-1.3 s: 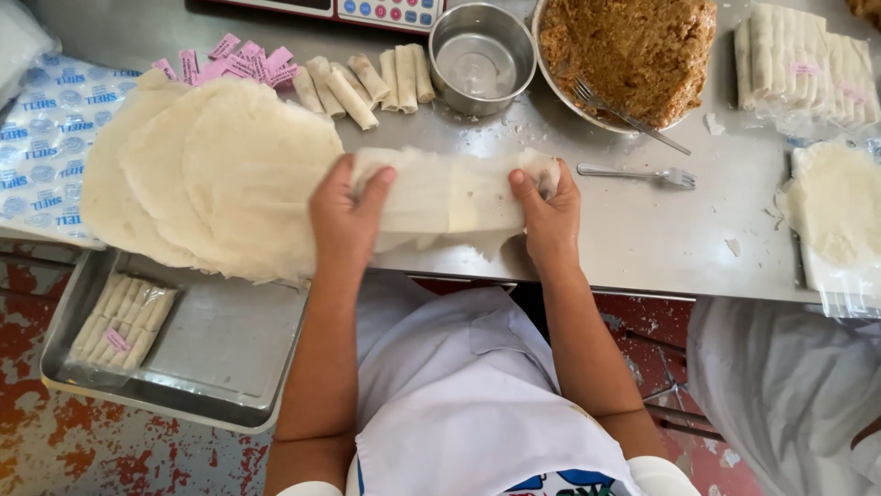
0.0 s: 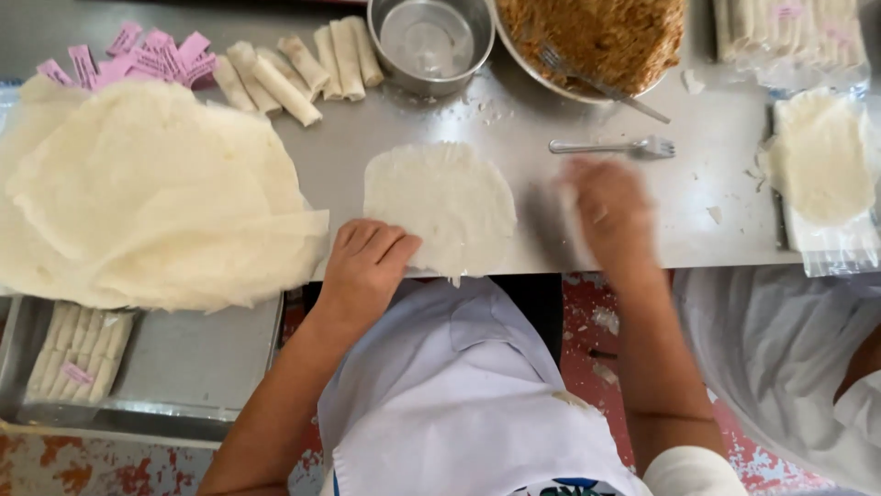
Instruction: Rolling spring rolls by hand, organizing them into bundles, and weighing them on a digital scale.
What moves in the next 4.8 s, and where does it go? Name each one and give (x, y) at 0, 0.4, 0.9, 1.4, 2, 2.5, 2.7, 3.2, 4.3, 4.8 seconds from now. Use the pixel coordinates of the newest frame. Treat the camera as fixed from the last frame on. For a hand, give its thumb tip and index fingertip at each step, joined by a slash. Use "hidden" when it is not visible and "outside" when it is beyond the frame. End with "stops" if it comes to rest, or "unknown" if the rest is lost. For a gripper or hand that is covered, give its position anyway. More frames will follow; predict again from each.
small round spring roll wrapper: (439, 209) (439, 209) (439, 209) (439, 209) (439, 209) (439, 209) (439, 209) (439, 209) (435, 188) (428, 187)
metal serving fork: (602, 87) (588, 82) (551, 9) (562, 65) (557, 132) (493, 223) (507, 210) (533, 153) (611, 94) (611, 94)
portion of brown filling: hidden hidden hidden hidden (508, 103) (445, 235) (442, 235) (442, 235) hidden hidden
left hand: (413, 247)/(414, 245) (439, 258)/(444, 245) (426, 260)/(442, 241) (428, 261)/(442, 241) (438, 255)/(418, 204) (435, 262)/(411, 223) (436, 266)/(424, 232) (437, 267)/(434, 271) (429, 210)/(437, 200) (442, 215)/(447, 206)
right hand: (587, 185)/(568, 183) (609, 101)/(622, 93) (582, 61)/(567, 25) (580, 100)/(572, 75) (586, 157)/(568, 137) (540, 223)/(521, 225) (553, 215)/(532, 217) (583, 178)/(564, 178) (487, 211)/(478, 200) (469, 200)/(475, 193)

